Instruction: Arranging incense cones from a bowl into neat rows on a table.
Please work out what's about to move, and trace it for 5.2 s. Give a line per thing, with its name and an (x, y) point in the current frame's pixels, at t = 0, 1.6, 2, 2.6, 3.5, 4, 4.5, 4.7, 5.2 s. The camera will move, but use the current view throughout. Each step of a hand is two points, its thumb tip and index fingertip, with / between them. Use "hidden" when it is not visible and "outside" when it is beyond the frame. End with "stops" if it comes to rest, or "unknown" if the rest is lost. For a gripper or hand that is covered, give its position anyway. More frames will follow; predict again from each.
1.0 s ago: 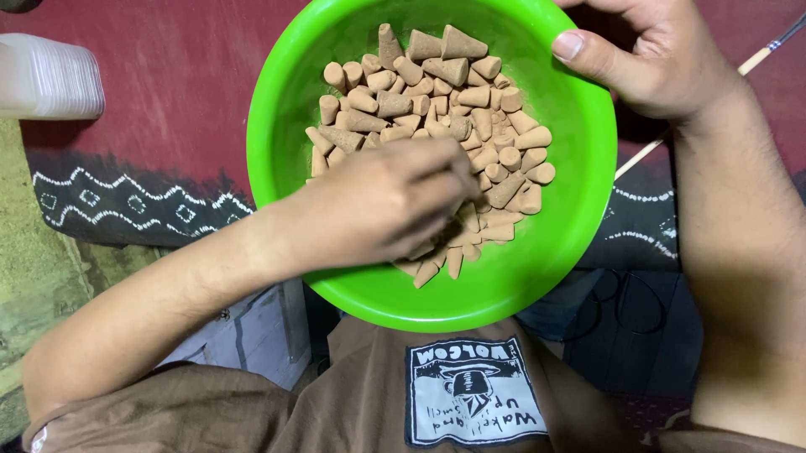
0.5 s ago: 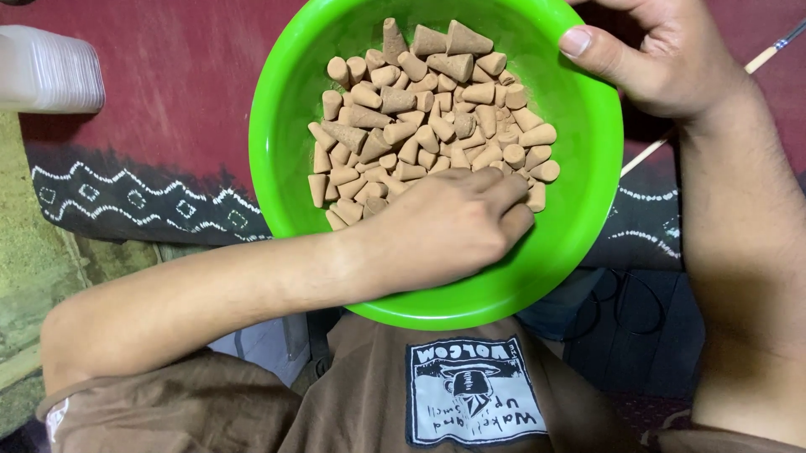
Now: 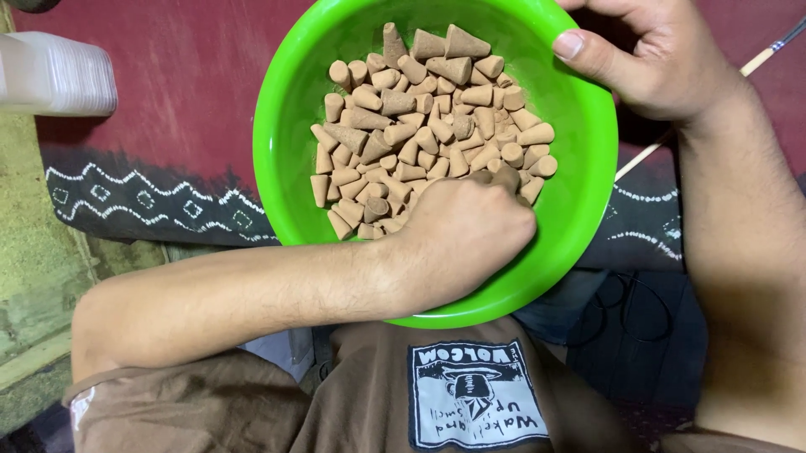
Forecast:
green plastic bowl of incense cones: (436, 150) (457, 167) (459, 167) (459, 164) (473, 143) stops
right hand: (559, 40)/(531, 14) (577, 50)/(554, 21) (580, 48)/(555, 20) (581, 45)/(557, 17) (583, 28)/(563, 2) (586, 21)/outside (588, 20)/outside (590, 20)/outside (590, 23)/(568, 4)

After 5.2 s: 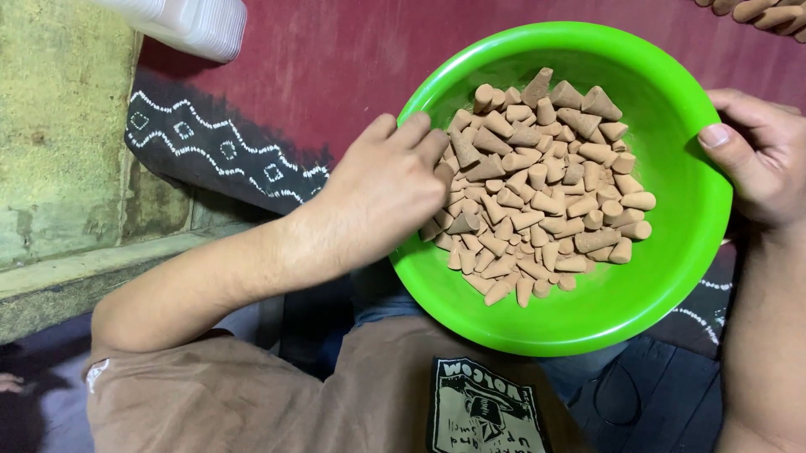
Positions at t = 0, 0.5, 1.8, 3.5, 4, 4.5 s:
green plastic bowl of incense cones: (559, 189) (556, 188) (555, 188) (547, 197) stops
left hand: (437, 196)/(425, 177) (427, 195)/(426, 187) (433, 158)/(429, 143) unknown
right hand: (705, 124)/(680, 103) (701, 126)/(679, 101) (700, 124)/(678, 100) (698, 133)/(675, 109) stops

